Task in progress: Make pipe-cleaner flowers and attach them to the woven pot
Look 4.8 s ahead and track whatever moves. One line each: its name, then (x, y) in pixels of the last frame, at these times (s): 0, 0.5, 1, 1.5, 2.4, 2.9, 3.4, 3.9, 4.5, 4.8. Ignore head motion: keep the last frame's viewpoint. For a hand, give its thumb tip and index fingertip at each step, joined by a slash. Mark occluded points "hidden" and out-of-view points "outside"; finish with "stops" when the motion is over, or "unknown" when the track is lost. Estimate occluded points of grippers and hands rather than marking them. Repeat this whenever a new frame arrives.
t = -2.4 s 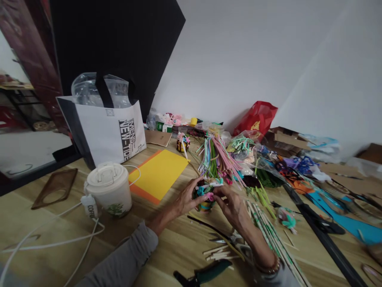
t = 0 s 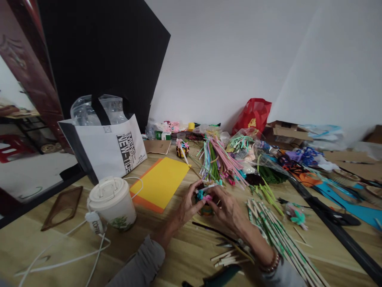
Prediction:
woven pot with pink flower and teal trim: (206, 199) (209, 201) (209, 201) (208, 201) (207, 201) (206, 202) (208, 199) (207, 199) (200, 200) (197, 199)
left hand: (206, 201)/(202, 181) (208, 200)/(203, 180) (208, 196)/(204, 178) (208, 195)/(206, 179) (206, 194)/(203, 178) (194, 184)/(196, 179) (210, 217)/(199, 178) (205, 210)/(199, 180) (196, 208)/(195, 179) (191, 206)/(192, 180)
right hand: (211, 201)/(207, 197) (217, 203)/(219, 205) (212, 198)/(214, 203) (213, 197)/(214, 203) (215, 198)/(216, 202) (215, 197)/(213, 202) (229, 196)/(228, 198) (221, 207)/(218, 209) (216, 211)/(213, 213) (212, 213)/(209, 216)

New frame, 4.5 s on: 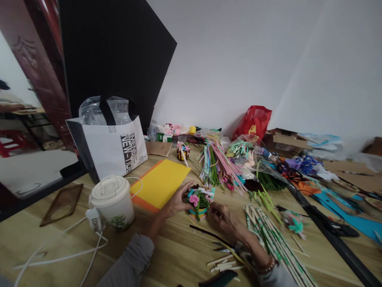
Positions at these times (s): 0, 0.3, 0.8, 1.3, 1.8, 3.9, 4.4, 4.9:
left hand: (195, 211)/(194, 181) (189, 208)/(191, 182) (174, 188)/(178, 190) (225, 240)/(225, 246) (221, 242)/(224, 248) (221, 238)/(226, 242) (219, 239)/(226, 242) (219, 235)/(223, 240)
right hand: (214, 215)/(210, 217) (210, 216)/(207, 220) (211, 219)/(211, 224) (221, 215)/(221, 219) (225, 212)/(226, 216) unknown

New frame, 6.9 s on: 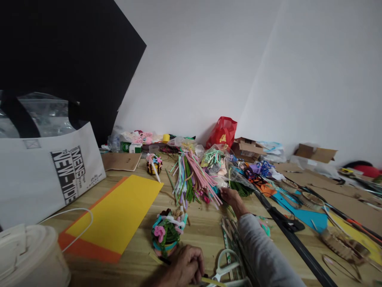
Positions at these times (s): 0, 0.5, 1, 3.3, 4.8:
clear bag of cream pipe cleaners: (220, 175) (221, 175) (222, 176) (228, 241) (261, 241)
left hand: (198, 268)/(201, 275) (199, 267)/(202, 275) (199, 266)/(202, 275) (222, 268)/(227, 247) (211, 244)/(215, 250)

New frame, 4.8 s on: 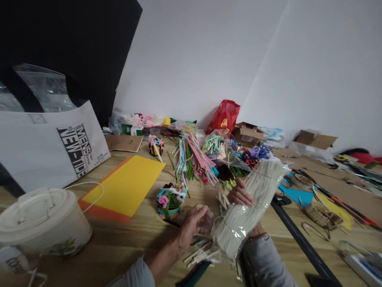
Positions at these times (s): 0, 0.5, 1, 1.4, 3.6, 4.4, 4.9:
clear bag of cream pipe cleaners: (249, 207) (235, 221) (218, 194) (217, 189) (207, 178) (202, 174) (204, 177)
left hand: (207, 210)/(210, 215) (221, 277)/(229, 251) (220, 241)/(217, 213) (218, 234)/(211, 203) (204, 185)/(206, 183) (203, 181)/(201, 176) (202, 183)/(203, 179)
right hand: (239, 183)/(242, 192) (219, 191)/(222, 201) (234, 186)/(214, 189) (216, 201)/(212, 193) (227, 272)/(227, 286) (237, 226)/(238, 223) (233, 226)/(228, 214)

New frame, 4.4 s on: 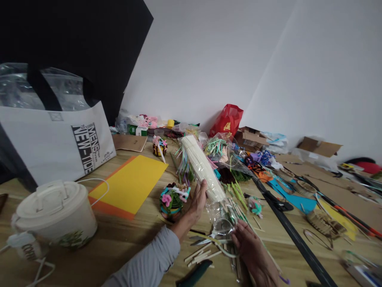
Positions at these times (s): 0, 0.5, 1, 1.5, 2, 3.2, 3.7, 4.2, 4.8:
clear bag of cream pipe cleaners: (205, 175) (206, 178) (209, 182) (208, 182) (212, 188) (212, 186) (222, 186) (214, 184) (211, 185)
left hand: (205, 181)/(203, 177) (205, 184)/(205, 180) (204, 185)/(206, 181) (204, 184)/(206, 181) (208, 187)/(212, 184) (210, 188)/(212, 184) (210, 186)/(217, 182) (213, 189)/(210, 181) (206, 187)/(208, 182)
right hand: (238, 228)/(239, 224) (233, 227)/(229, 215) (249, 221)/(227, 217) (232, 227)/(229, 227) (244, 233)/(242, 241) (227, 232)/(239, 211) (235, 228)/(230, 215) (242, 231)/(237, 220) (244, 247)/(228, 232)

